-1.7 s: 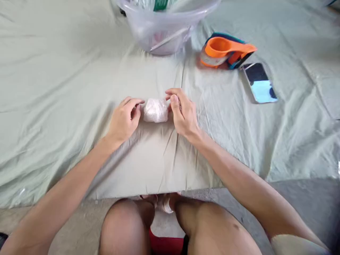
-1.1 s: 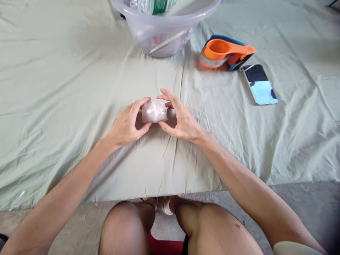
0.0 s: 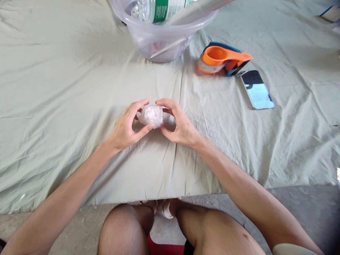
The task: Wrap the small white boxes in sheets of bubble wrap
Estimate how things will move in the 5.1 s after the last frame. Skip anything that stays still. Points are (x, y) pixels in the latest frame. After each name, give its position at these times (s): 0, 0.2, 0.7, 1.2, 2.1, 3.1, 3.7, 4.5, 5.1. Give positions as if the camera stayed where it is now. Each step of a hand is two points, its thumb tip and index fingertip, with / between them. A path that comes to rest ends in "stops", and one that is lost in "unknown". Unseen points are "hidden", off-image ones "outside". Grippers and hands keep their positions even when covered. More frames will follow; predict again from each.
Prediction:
bubble wrap sheet: (152, 116) (154, 119) (152, 125) (151, 127) (155, 124) (156, 124) (155, 128) (151, 129) (151, 130)
small white box with red print: hidden (156, 117) (153, 125) (152, 127) (155, 122) (153, 120) (152, 124) (150, 128) (151, 128)
clear tape strip: hidden hidden hidden hidden hidden (164, 123) (170, 121) (325, 192) hidden
left hand: (151, 126)/(149, 102) (150, 130)/(155, 106) (155, 132)/(156, 104) (156, 133)/(158, 109) (154, 130)/(160, 115) (147, 120)/(147, 123) (159, 136)/(161, 122) (154, 134)/(160, 121) (153, 134)/(161, 119)
right hand: (161, 127)/(155, 106) (164, 128)/(160, 102) (160, 126)/(151, 120) (161, 126)/(157, 125) (165, 124)/(162, 131) (171, 123)/(164, 126) (176, 121)/(173, 121) outside (300, 203)/(290, 211)

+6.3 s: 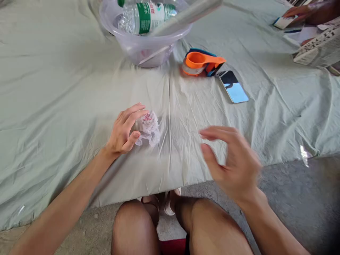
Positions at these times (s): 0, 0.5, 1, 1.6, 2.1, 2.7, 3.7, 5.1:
bubble wrap sheet: (148, 128) (145, 124) (149, 124) (149, 121) (156, 121) (153, 119) (153, 106) (153, 106)
small white box with red print: (147, 123) (147, 119) (147, 113) (138, 103) (139, 98) (148, 95) (142, 110) (140, 111)
left hand: (138, 134)/(149, 112) (150, 141)/(154, 141) (148, 124)/(147, 109) (136, 115)/(143, 108) (143, 122)/(129, 94) (138, 121)/(140, 102) (137, 117)/(137, 104) (136, 122)/(136, 106)
right hand: (199, 143)/(196, 134) (166, 135)/(157, 136) (163, 125)/(163, 125) (169, 124)/(163, 127) (139, 109)/(129, 87) (146, 84)/(144, 91) (144, 104)/(138, 101) (141, 108)/(137, 99)

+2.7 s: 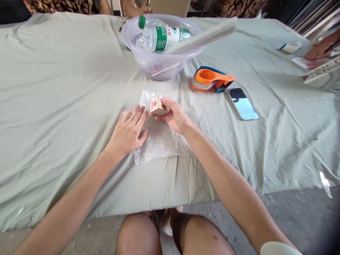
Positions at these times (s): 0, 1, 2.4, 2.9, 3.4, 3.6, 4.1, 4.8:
bubble wrap sheet: (161, 130) (164, 118) (164, 118) (164, 118) (164, 118) (164, 118) (156, 125) (155, 128)
small white box with red print: (158, 106) (150, 120) (148, 120) (149, 114) (216, 100) stops
left hand: (145, 130)/(149, 112) (145, 126)/(147, 114) (144, 130)/(145, 116) (147, 128)/(141, 108) (141, 125)/(143, 116) (141, 125)/(145, 118) (144, 127)/(148, 114) (140, 129)/(138, 107)
right hand: (158, 97)/(155, 102) (154, 115)/(148, 111) (151, 118)/(146, 109) (150, 117)/(148, 106) (211, 97)/(214, 89) (198, 96)/(190, 92) (155, 124)/(151, 106) (158, 114)/(158, 106)

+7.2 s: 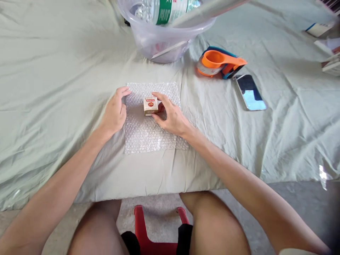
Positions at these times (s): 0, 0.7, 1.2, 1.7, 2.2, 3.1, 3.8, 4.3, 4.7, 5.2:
left hand: (124, 102)/(131, 88) (128, 103)/(132, 90) (134, 107)/(130, 92) (136, 109)/(134, 96) (134, 111)/(136, 94) (142, 102)/(130, 91) (147, 97)/(147, 92) (151, 106)/(155, 102) (151, 101)/(156, 105) (151, 100)/(146, 92)
right hand: (155, 115)/(148, 95) (154, 115)/(152, 92) (177, 100)/(175, 87) (161, 111)/(152, 94) (175, 102)/(176, 94) (169, 100)/(174, 90) (160, 107)/(150, 107) (164, 107)/(150, 108) (162, 103)/(155, 110) (156, 102)/(155, 106)

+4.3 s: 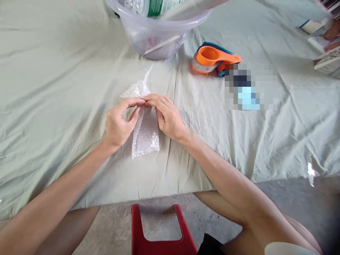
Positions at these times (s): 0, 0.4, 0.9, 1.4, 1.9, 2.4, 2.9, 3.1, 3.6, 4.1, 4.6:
bubble wrap sheet: (145, 119) (145, 125) (141, 124) (140, 124) (140, 127) (139, 131) (144, 132) (144, 128) (151, 128) (149, 102) (148, 105)
left hand: (141, 107)/(146, 103) (141, 102)/(147, 106) (142, 100)/(136, 92) (141, 102)/(137, 103) (143, 104)/(143, 94) (138, 107)/(140, 114) (135, 111)/(144, 114) (128, 115)/(147, 108) (139, 121)/(152, 103) (145, 110)/(145, 111) (148, 108)/(138, 94)
right hand: (155, 108)/(141, 109) (153, 104)/(146, 111) (146, 103)/(147, 106) (146, 105)/(147, 106) (144, 110)/(142, 100) (149, 111)/(142, 104) (154, 110)/(145, 107) (163, 115)/(144, 103) (153, 114)/(149, 108) (153, 113)/(152, 113) (150, 111)/(158, 119)

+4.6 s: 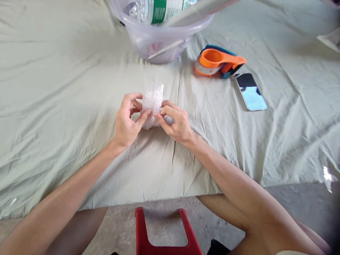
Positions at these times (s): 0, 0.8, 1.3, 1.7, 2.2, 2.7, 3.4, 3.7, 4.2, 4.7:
bubble wrap sheet: (152, 108) (151, 112) (150, 117) (151, 119) (150, 120) (153, 122) (156, 122) stops
left hand: (153, 111)/(143, 97) (143, 112)/(150, 108) (159, 129)/(150, 106) (156, 128)/(152, 101) (155, 131)/(151, 107) (150, 126)/(153, 116) (152, 127)/(162, 121) (152, 129)/(162, 122) (152, 134)/(161, 121) (151, 130)/(163, 121)
right hand: (155, 113)/(162, 121) (160, 115)/(150, 113) (158, 116)/(147, 110) (148, 130)/(148, 112) (148, 131)/(149, 112) (156, 127)/(151, 120) (178, 105)/(172, 105) (187, 254)/(167, 251) (258, 195)/(263, 189) (270, 196)/(264, 197)

